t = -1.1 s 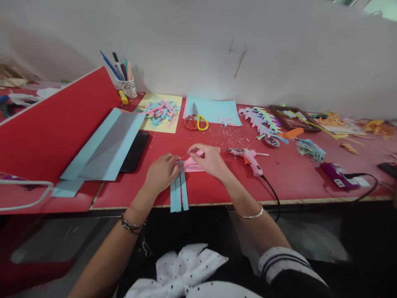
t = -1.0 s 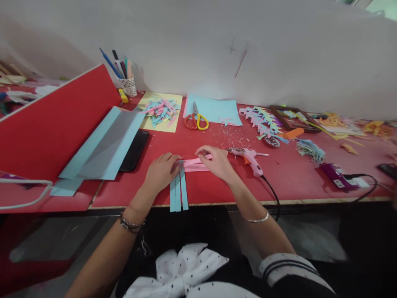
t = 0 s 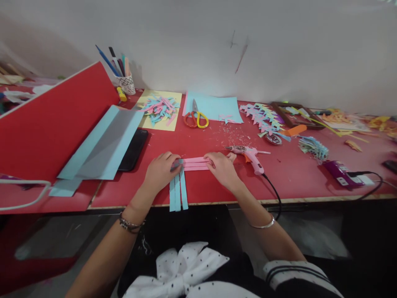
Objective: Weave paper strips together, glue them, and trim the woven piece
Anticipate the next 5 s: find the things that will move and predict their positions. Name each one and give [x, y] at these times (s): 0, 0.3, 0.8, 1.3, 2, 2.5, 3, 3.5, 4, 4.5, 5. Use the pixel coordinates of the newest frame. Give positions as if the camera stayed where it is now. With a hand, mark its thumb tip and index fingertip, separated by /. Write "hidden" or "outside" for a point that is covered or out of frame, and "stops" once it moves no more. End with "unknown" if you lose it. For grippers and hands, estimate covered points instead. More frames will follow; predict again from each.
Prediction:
pink and blue woven paper strips: [184, 166] [184, 167] [183, 166] [183, 167] [183, 166] [183, 167] [184, 171] [177, 129] [187, 162] [182, 163] [192, 161]
left hand: [180, 166]/[179, 160] [179, 166]/[179, 161] [179, 166]/[179, 162] [179, 166]/[179, 162] [179, 165]/[179, 160] [179, 166]/[179, 161] [180, 167]/[180, 161] [172, 125]/[177, 113] [183, 173]/[189, 169] [182, 173]/[182, 168] [191, 166]/[191, 167]
right hand: [210, 162]/[203, 161] [211, 161]/[204, 158] [194, 172]/[190, 167] [202, 172]/[201, 167] [201, 177]/[203, 168] [213, 176]/[215, 165] [209, 174]/[211, 161] [215, 172]/[217, 159] [239, 170]/[241, 160] [249, 165]/[254, 157] [254, 165]/[252, 160]

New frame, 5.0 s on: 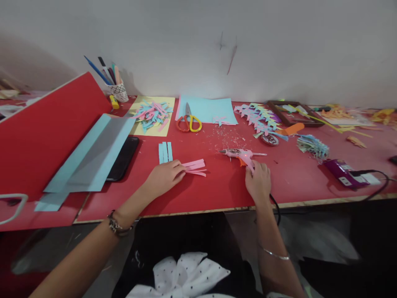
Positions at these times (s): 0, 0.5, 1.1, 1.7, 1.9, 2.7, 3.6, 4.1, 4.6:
pink and blue woven paper strips: [184, 166] [185, 167] [177, 170] [171, 168] stops
pink hot glue gun: [244, 156] [245, 156] [249, 153] [248, 150] [231, 154] [204, 162] [213, 160] [223, 158] [230, 155]
left hand: [183, 172]/[183, 173] [184, 173]/[185, 174] [173, 170]/[173, 171] [160, 168]/[161, 176] [160, 168]/[162, 175] [160, 170]/[169, 176] stops
right hand: [249, 168]/[247, 163] [250, 168]/[247, 163] [253, 167]/[252, 162] [245, 166]/[251, 157] [223, 170]/[234, 160] [206, 175]/[210, 164] [217, 171]/[219, 162] [228, 168]/[228, 160] [235, 166]/[235, 158]

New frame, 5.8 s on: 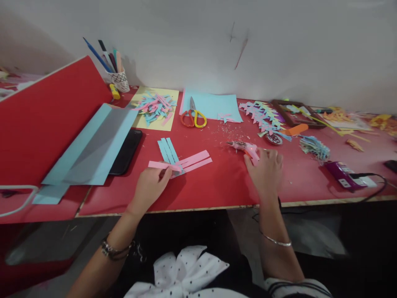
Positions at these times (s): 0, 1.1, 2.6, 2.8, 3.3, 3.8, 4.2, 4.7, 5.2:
left hand: [170, 167]/[173, 172] [177, 177]/[179, 176] [176, 177]/[179, 175] [176, 177]/[180, 175] [172, 179]/[175, 179] [174, 181]/[178, 178] [180, 176]/[181, 169] [183, 172]/[181, 170] [179, 168]/[177, 170]
right hand: [246, 155]/[253, 150] [206, 159]/[200, 157] [205, 172]/[192, 168] [218, 169]/[204, 163] [199, 161]/[190, 154] [195, 169]/[196, 169] [196, 170]/[195, 170] [194, 169]/[191, 169] [211, 151]/[207, 146]

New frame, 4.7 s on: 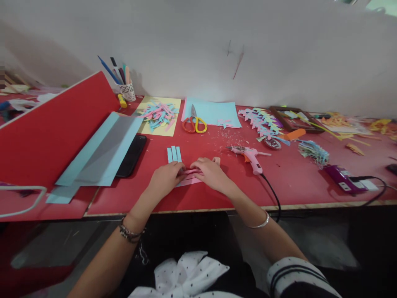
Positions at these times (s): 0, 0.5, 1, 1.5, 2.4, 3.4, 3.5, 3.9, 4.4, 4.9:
pink hot glue gun: [250, 154] [250, 154] [249, 153] [220, 161] [209, 163] [231, 161] [233, 161] [241, 160] [248, 152] [247, 152]
left hand: [184, 175]/[182, 173] [181, 171]/[178, 173] [175, 169]/[177, 174] [172, 168]/[176, 175] [172, 168]/[175, 176] [173, 168]/[175, 177] [173, 168]/[175, 177] [173, 167]/[175, 177] [173, 168]/[177, 175] [180, 174]/[179, 172]
right hand: [194, 171]/[191, 172] [210, 155]/[206, 150] [252, 163]/[252, 161] [216, 175]/[223, 163] [212, 176]/[214, 165] [233, 172]/[234, 164] [236, 172]/[236, 164] [244, 171]/[243, 162] [244, 160]/[251, 155] [179, 166]/[179, 158]

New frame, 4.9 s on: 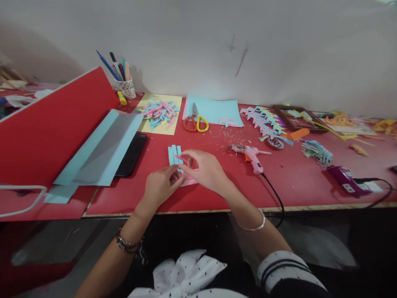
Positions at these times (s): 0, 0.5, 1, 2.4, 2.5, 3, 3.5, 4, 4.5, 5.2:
left hand: [181, 174]/[180, 172] [178, 175]/[179, 175] [180, 175]/[179, 177] [175, 172]/[178, 173] [174, 171]/[177, 173] [175, 172]/[177, 175] [175, 170]/[177, 169] [177, 175]/[169, 165] [172, 168]/[178, 159] [198, 159]/[198, 156]
right hand: [180, 166]/[180, 158] [204, 160]/[199, 160] [210, 164]/[204, 166] [186, 186]/[187, 174] [180, 188]/[182, 176] [208, 179]/[206, 172] [224, 176]/[220, 182] [224, 176]/[220, 164] [250, 166]/[253, 165] [254, 167]/[253, 165]

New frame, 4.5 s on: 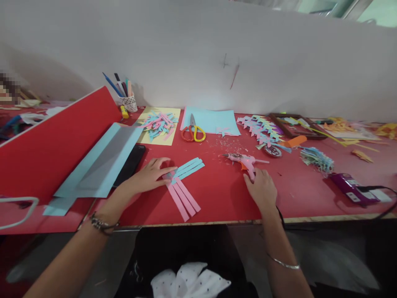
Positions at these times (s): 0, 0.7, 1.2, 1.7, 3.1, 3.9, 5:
pink hot glue gun: [247, 161] [248, 163] [247, 163] [256, 159] [205, 154] [195, 160] [209, 158]
left hand: [168, 179]/[175, 169] [194, 169]/[195, 166] [203, 169]/[206, 167] [189, 159]/[187, 161] [148, 170]/[154, 163] [148, 172]/[156, 167] [148, 172]/[156, 169]
right hand: [247, 175]/[251, 174] [251, 176]/[251, 174] [251, 176]/[250, 175] [257, 174]/[256, 171] [203, 170]/[211, 157] [199, 172]/[200, 162] [216, 168]/[214, 160]

